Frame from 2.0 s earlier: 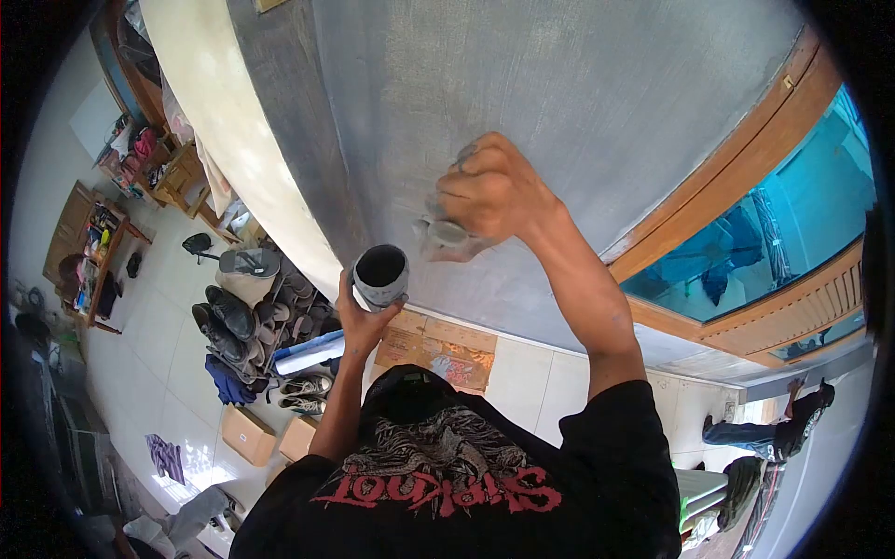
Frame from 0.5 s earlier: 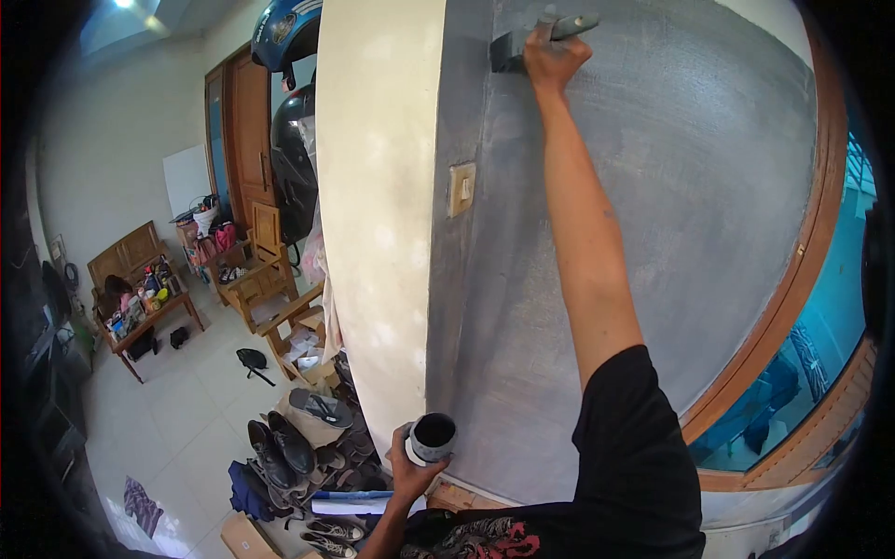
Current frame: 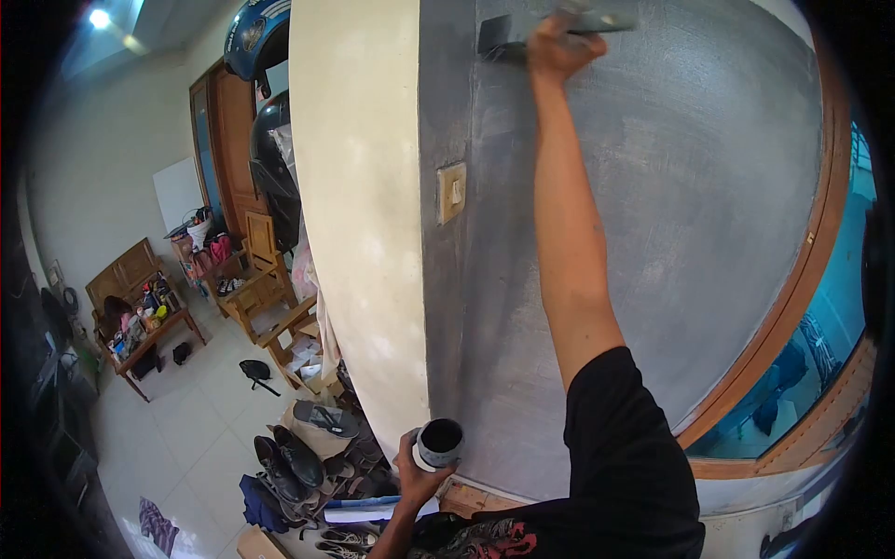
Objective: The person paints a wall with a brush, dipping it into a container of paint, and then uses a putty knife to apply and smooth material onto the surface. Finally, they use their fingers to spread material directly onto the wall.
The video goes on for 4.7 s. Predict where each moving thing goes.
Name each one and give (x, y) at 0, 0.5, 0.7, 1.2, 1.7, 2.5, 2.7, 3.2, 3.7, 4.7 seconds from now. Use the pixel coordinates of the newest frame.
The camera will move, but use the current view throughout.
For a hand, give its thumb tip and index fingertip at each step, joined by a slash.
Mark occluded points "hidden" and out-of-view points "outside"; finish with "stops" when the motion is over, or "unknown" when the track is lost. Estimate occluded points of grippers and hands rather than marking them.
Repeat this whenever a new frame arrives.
gray paint container: (438, 444) (446, 440) (449, 438) (455, 433) (453, 430) (493, 474) (504, 493) (542, 530) (567, 519) (550, 553)
gray paint brush: (543, 28) (532, 43) (529, 27) (540, 53) (554, 115) (553, 535) (561, 527) (608, 538) (616, 556) outside
left hand: (457, 464)/(424, 431) (466, 460)/(432, 428) (467, 459)/(435, 427) (473, 454)/(445, 421) (469, 450)/(444, 417) (498, 493)/(489, 461) (508, 511)/(502, 479) (548, 545)/(539, 519) (570, 538)/(564, 509) outside/(545, 541)
right hand: outside/(551, 27) (540, 9)/(536, 27) (534, 5)/(534, 14) (536, 23)/(519, 38) (532, 96)/(575, 93) (572, 533)/(554, 533) (574, 528)/(559, 526) (616, 543)/(601, 538) (629, 554)/(614, 557) outside/(560, 551)

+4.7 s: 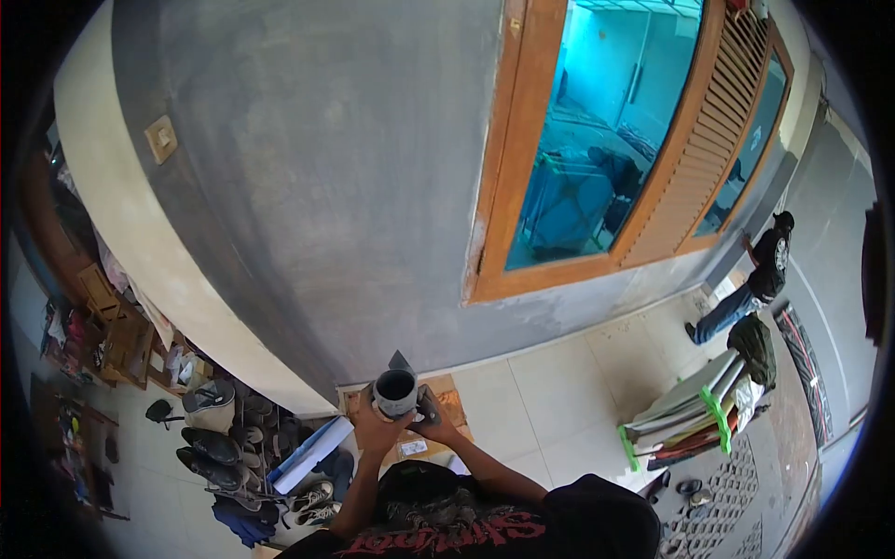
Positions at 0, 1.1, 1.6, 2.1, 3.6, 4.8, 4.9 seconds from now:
gray paint container: (394, 394) (397, 357) (405, 354) (416, 352) (395, 354) (405, 358) (407, 358)
gray paint brush: (421, 398) (430, 374) (435, 369) (447, 366) (422, 375) (433, 376) (434, 377)
left hand: (411, 416)/(378, 384) (314, 350)/(289, 326) (276, 396)/(253, 378) (281, 333)/(264, 312) (286, 294)/(281, 277) (344, 288)/(348, 276) (342, 287)/(347, 270)
right hand: (399, 424)/(407, 390) (397, 393)/(406, 371) (405, 391)/(419, 375) (419, 385)/(430, 366) (389, 385)/(410, 372) (400, 389)/(423, 378) (401, 390)/(423, 378)

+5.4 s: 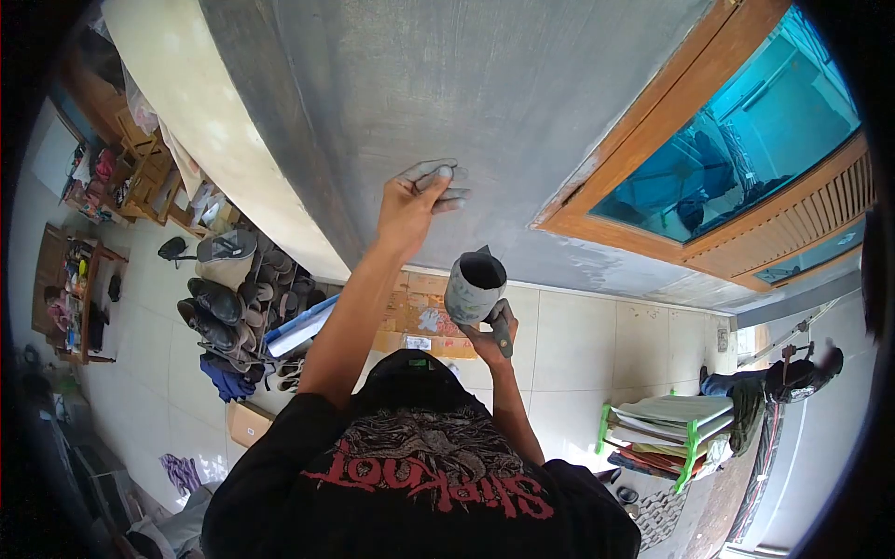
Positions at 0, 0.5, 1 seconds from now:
left hand: (448, 174)/(454, 168) (430, 172)/(434, 202) (385, 170)/(410, 209)

